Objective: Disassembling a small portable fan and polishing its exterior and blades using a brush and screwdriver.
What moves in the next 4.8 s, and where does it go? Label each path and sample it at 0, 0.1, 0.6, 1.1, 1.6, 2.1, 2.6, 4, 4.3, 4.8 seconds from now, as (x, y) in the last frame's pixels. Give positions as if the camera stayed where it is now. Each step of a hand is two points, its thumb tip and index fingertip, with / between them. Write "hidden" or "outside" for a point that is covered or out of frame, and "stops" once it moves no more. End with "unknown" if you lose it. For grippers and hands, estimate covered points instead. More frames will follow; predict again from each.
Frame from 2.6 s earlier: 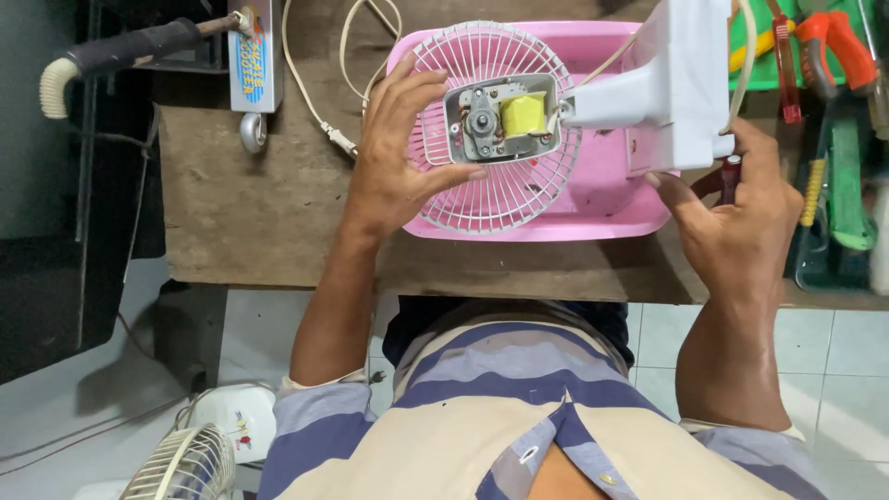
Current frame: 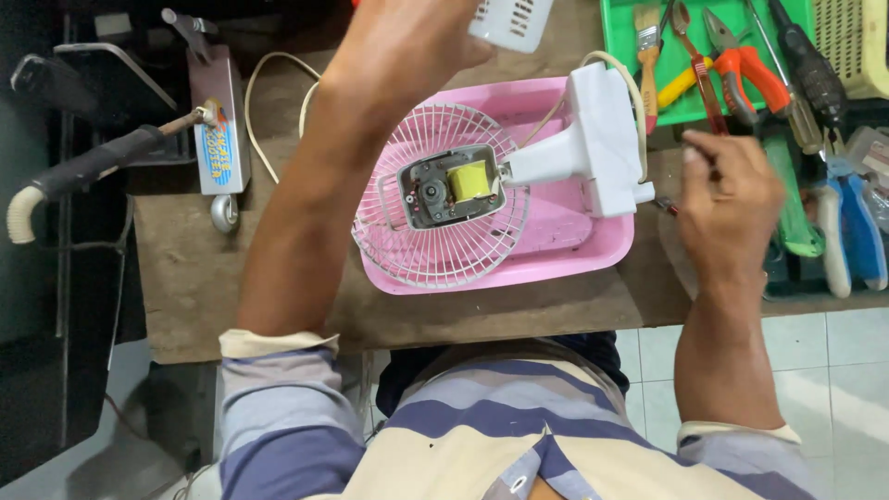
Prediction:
white vented motor cover: (508, 19) (490, 25) (530, 73) (552, 36) (557, 59) (570, 54) (454, 56) (545, 135) (538, 111) (402, 76)
left hand: (478, 55)/(461, 19) (475, 77)/(445, 12) (542, 167)/outside (535, 80)/outside (503, 43)/(518, 4) (488, 46)/outside (430, 54)/outside (533, 53)/(576, 142) (514, 55)/(590, 50) (349, 47)/outside
right hand: (696, 153)/(688, 134) (745, 121)/(736, 100) (562, 171)/outside (544, 131)/outside (597, 0)/outside outside/(623, 2) outside/(782, 51) (545, 157)/(550, 52) outside/(634, 21) (537, 114)/(561, 74)

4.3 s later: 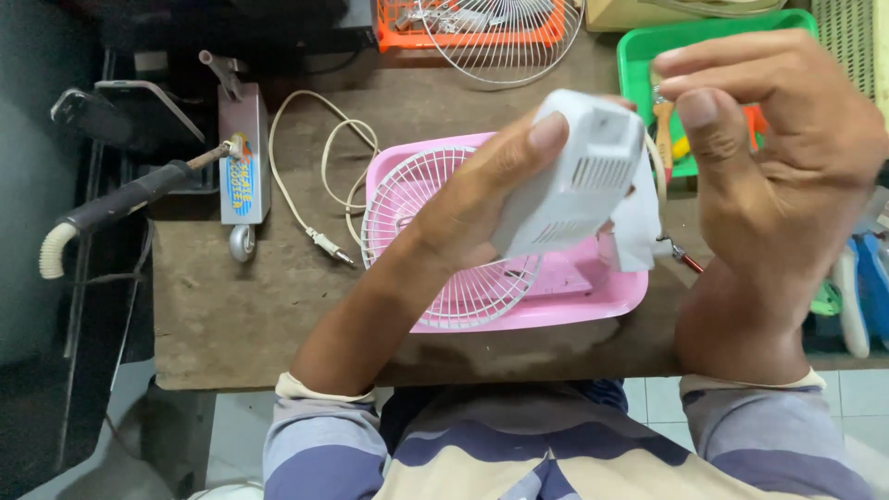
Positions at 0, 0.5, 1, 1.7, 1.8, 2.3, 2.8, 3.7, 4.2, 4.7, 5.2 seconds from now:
white vented motor cover: (576, 172) (448, 134) (425, 166) (449, 221) (451, 222) (462, 230) stops
left hand: (559, 124)/(627, 116) (404, 113)/(434, 61) (372, 169)/(393, 96) (426, 273)/(397, 183) (435, 280)/(395, 187) (447, 288)/(418, 199) (452, 281)/(421, 201) (455, 282)/(419, 199) (448, 290)/(412, 190) (447, 284)/(422, 198) (490, 297)/(453, 179)
right hand: (693, 79)/(674, 95) (573, 173)/(598, 138) (590, 173)/(606, 139) (603, 177)/(615, 141) (603, 178)/(615, 143) (589, 183)/(606, 148) (577, 197)/(595, 159) (566, 211)/(577, 160) stops

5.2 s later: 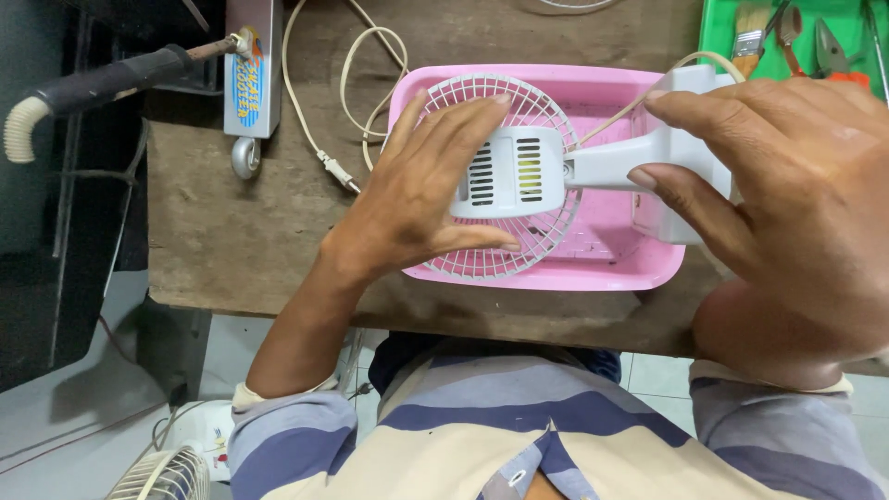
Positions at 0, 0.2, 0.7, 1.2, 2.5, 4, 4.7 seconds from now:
left hand: (520, 252)/(503, 108) (535, 237)/(530, 112) (526, 224)/(531, 122) (531, 222)/(534, 113) (500, 223)/(478, 107) stops
right hand: (635, 169)/(659, 101) (642, 170)/(668, 98) (759, 115)/(793, 43) (876, 48)/(849, 42) (758, 107)/(738, 116) (762, 110)/(735, 116) (744, 109)/(752, 139)

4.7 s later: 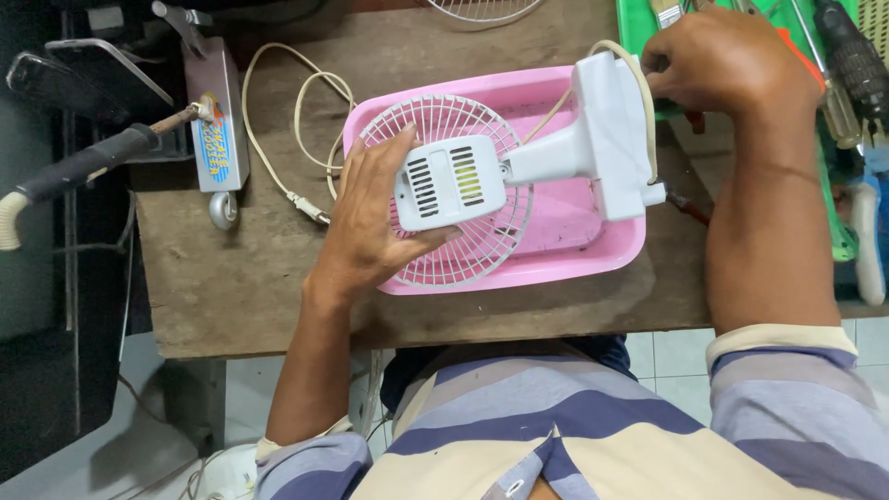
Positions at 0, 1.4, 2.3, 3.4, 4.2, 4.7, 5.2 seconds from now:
small metal screw: hidden hidden hidden hidden (702, 51) (599, 145) (481, 254)
left hand: (454, 232)/(411, 134) (454, 232)/(409, 134) (455, 231)/(412, 136) (453, 232)/(410, 136) (453, 242)/(393, 128) (551, 331)/(569, 304) (477, 255)/(478, 244)
right hand: (672, 84)/(686, 110) (624, 245)/(616, 236) (668, 71)/(677, 75) (670, 73)/(677, 85) (707, 63)/(711, 60) (582, 325)/(575, 317) (750, 155)/(756, 147)

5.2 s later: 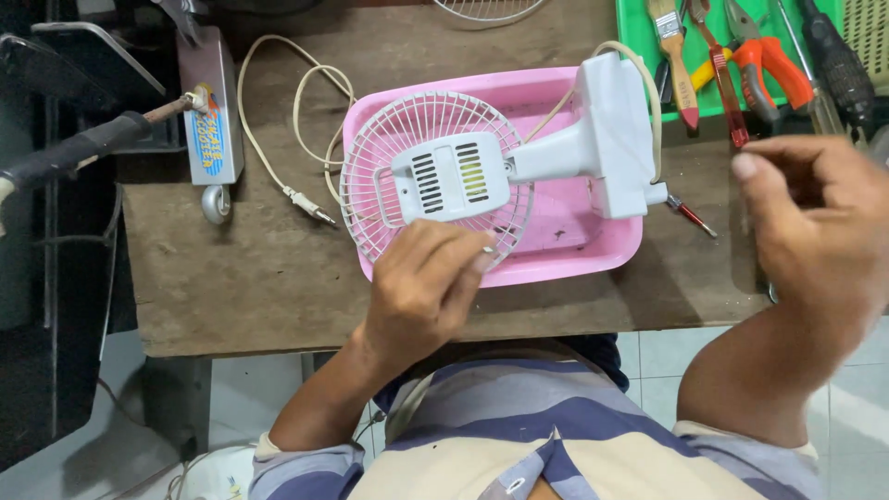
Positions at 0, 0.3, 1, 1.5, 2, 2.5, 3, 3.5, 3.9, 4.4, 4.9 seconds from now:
white vented motor cover: (451, 176) (451, 176) (451, 176) (451, 176) (434, 186) (427, 189) (424, 190) (434, 186) (453, 177) stops
small metal screw: (489, 250) (388, 198) (408, 183) (408, 183) (403, 190) stops
left hand: (485, 252)/(487, 241) (389, 208)/(395, 189) (404, 193)/(408, 169) (415, 198)/(397, 152) (452, 236)/(375, 133) (450, 235)/(384, 135) (450, 234)/(386, 137) (451, 242)/(385, 137) (410, 193)/(396, 179) (411, 196)/(404, 193) (407, 197)/(401, 187)
right hand: (748, 157)/(753, 148) (741, 149)/(743, 143) (468, 229)/(461, 204) (420, 174)/(412, 170) (407, 175)/(398, 168) (410, 192)/(418, 187) (423, 192)/(416, 180) (417, 176)/(431, 173) (534, 268)/(539, 272) (742, 163)/(743, 171) (781, 116)/(786, 117)

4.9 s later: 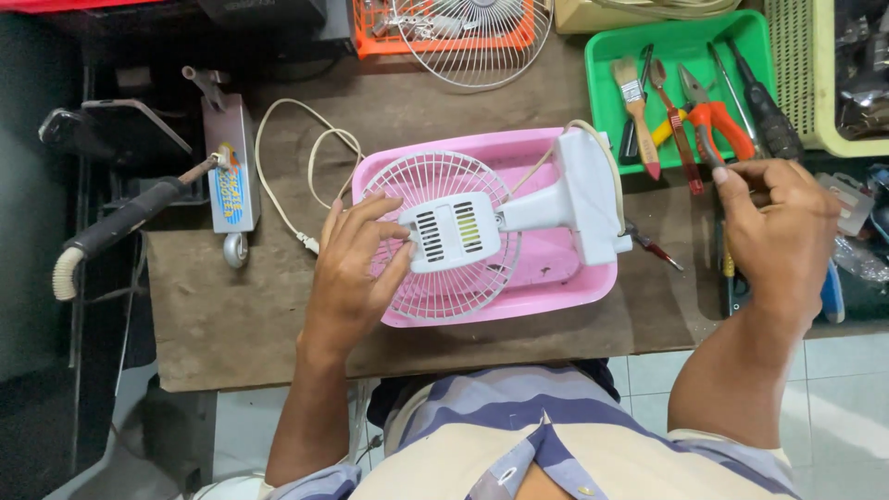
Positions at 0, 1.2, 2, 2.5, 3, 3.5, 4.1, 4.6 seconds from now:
left hand: (409, 248)/(404, 239) (408, 248)/(412, 240) (410, 244)/(411, 240) (394, 241)/(396, 230) (406, 247)/(407, 243) (400, 246)/(406, 234) (406, 244)/(407, 242) (424, 277)/(391, 199)
right hand: (724, 173)/(730, 174) (717, 195)/(722, 196) (647, 226)/(651, 212) (635, 229)/(639, 226) (639, 232)/(636, 230) (638, 229)/(645, 237) (638, 215)/(638, 205) (643, 156)/(659, 149)

